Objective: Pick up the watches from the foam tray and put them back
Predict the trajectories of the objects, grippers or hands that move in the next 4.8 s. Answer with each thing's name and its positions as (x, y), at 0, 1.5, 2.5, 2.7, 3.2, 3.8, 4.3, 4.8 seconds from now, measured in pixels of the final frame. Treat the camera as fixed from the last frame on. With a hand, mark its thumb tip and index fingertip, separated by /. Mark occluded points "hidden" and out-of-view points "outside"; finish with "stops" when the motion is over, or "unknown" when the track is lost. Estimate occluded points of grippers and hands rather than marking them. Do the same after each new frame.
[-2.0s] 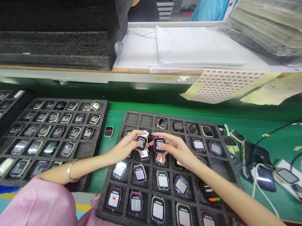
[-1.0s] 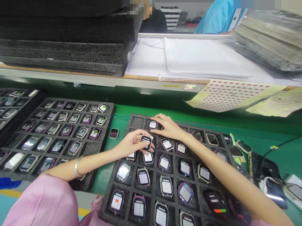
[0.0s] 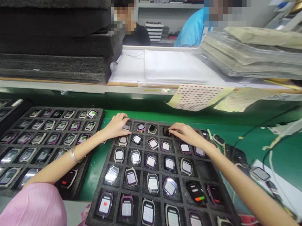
silver smartwatch: (152, 129) (167, 134) (168, 135) (168, 135) (169, 135) (169, 134) (167, 134) (170, 134)
black smartwatch: (167, 131) (185, 139) (187, 140) (188, 140) (191, 140) (191, 139) (190, 140) (187, 139)
left hand: (131, 132)/(132, 122) (177, 138)/(175, 129) (175, 138)/(178, 130) (175, 139)/(178, 131) (176, 138)/(179, 131) (178, 138)/(178, 130) (177, 137)/(176, 128) (174, 132)/(176, 127)
right hand: (170, 129)/(168, 131) (191, 140)/(181, 127) (192, 141)/(183, 130) (193, 141)/(184, 131) (196, 140)/(186, 129) (196, 140)/(186, 128) (195, 141)/(184, 129) (190, 137)/(182, 126)

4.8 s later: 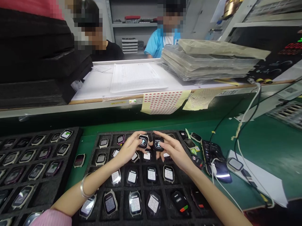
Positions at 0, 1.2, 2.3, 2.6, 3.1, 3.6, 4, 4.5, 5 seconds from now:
left hand: (143, 139)/(146, 134) (145, 149)/(147, 139) (145, 147)/(147, 139) (146, 149)/(148, 141) (146, 149)/(148, 141) (145, 147)/(147, 140) (144, 145)/(146, 137) (144, 141)/(145, 134) (144, 141)/(146, 134)
right hand: (158, 142)/(153, 131) (157, 145)/(151, 134) (155, 149)/(149, 139) (155, 149)/(149, 138) (155, 150)/(149, 139) (156, 149)/(150, 137) (159, 147)/(153, 135) (160, 143)/(153, 135) (161, 143)/(156, 130)

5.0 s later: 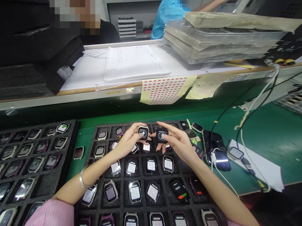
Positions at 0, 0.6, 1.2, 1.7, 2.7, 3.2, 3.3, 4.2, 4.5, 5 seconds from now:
black smartwatch: (162, 135) (157, 133) (155, 136) (157, 136) (156, 138) (156, 138) (156, 138) (156, 139) (157, 137) (161, 135)
left hand: (143, 133)/(146, 126) (144, 135)/(142, 124) (146, 138)/(147, 130) (145, 138)/(147, 130) (144, 140)/(147, 132) (146, 140)/(147, 131) (145, 141)/(147, 132) (146, 141)/(147, 131) (143, 134)/(146, 128) (143, 134)/(147, 128)
right hand: (162, 135)/(157, 121) (158, 142)/(155, 119) (158, 137)/(152, 126) (159, 136)/(152, 126) (157, 140)/(150, 130) (158, 140)/(151, 129) (158, 140)/(151, 130) (159, 141)/(151, 128) (159, 135)/(152, 128) (161, 134)/(156, 122)

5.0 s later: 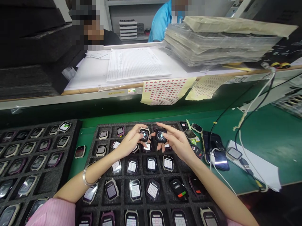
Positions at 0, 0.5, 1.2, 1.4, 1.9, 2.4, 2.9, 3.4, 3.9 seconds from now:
silver smartwatch: (144, 134) (144, 133) (141, 129) (140, 129) (135, 131) (132, 132) stops
black smartwatch: (161, 135) (160, 133) (160, 126) (157, 127) (149, 130) hidden hidden hidden hidden
purple smartwatch: hidden hidden hidden (159, 130) (159, 130) (161, 130) (159, 136) (153, 139) (150, 141)
silver smartwatch: hidden hidden hidden (171, 129) (171, 129) (190, 133) (192, 131) (176, 138) (170, 139)
left hand: (144, 134)/(148, 128) (144, 137)/(147, 127) (146, 127)/(144, 124) (146, 127)/(144, 124) (141, 138)/(139, 130) (167, 135)/(164, 135) (165, 134)/(160, 129) (163, 143)/(162, 136) (156, 143)/(160, 139)
right hand: (162, 133)/(157, 122) (158, 142)/(157, 121) (159, 127)/(156, 121) (169, 126)/(168, 126) (169, 129)/(170, 126) (186, 131)/(180, 128) (194, 127)/(179, 118) (179, 139)/(169, 126) (175, 139)/(165, 128)

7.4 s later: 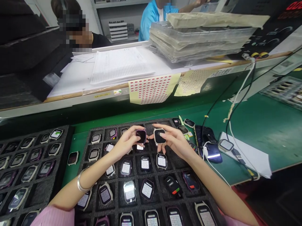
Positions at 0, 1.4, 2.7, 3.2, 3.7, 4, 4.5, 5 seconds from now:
left hand: (141, 137)/(145, 129) (142, 140)/(144, 136) (141, 141)/(143, 136) (141, 139)/(142, 135) (139, 134)/(143, 127) (140, 135)/(143, 128) (143, 140)/(143, 130) (142, 141)/(143, 132)
right hand: (160, 134)/(153, 124) (159, 142)/(151, 130) (160, 141)/(151, 130) (161, 141)/(153, 129) (161, 133)/(154, 125) (161, 135)/(153, 122) (159, 137)/(153, 122) (158, 142)/(150, 129)

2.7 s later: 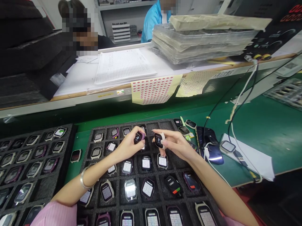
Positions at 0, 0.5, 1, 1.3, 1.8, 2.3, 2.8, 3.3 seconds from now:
purple smartwatch: (139, 137) (138, 136) (141, 135) (141, 135) (139, 134) (139, 137) (135, 136) (134, 131)
silver smartwatch: (159, 140) (160, 139) (161, 134) (161, 136) (157, 134) (157, 140) (154, 135) (161, 128)
left hand: (143, 140)/(144, 136) (142, 138)/(144, 135) (140, 133)/(144, 127) (141, 135)/(145, 128) (145, 139)/(144, 130) (144, 140)/(145, 131) (140, 139)/(141, 130) (139, 135)/(140, 127)
right hand: (161, 141)/(153, 130) (163, 140)/(154, 129) (163, 133)/(155, 125) (162, 135)/(155, 122) (161, 137)/(155, 122) (159, 141)/(152, 129) (157, 136)/(150, 126) (164, 130)/(159, 120)

